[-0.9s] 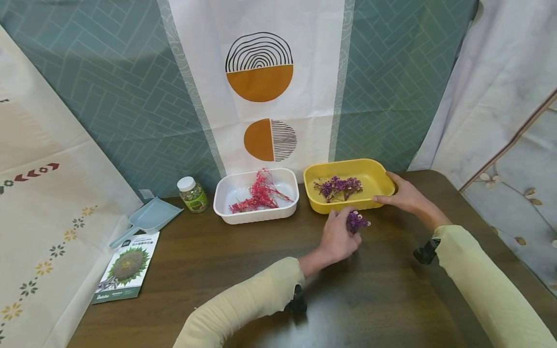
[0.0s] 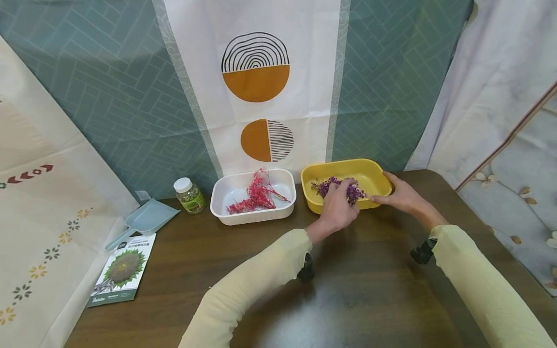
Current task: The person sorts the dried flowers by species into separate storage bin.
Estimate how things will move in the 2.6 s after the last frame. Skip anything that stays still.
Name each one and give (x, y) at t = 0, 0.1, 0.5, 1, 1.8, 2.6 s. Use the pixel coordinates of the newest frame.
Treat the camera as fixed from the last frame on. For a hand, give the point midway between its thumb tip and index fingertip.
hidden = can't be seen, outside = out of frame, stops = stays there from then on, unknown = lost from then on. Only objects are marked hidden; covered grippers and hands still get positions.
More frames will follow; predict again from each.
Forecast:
purple dried flower sprig: (354, 194) (354, 192) (353, 180) (355, 170) (357, 177) (365, 189)
left hand: (354, 194) (353, 193) (352, 179) (352, 170) (356, 175) (355, 178)

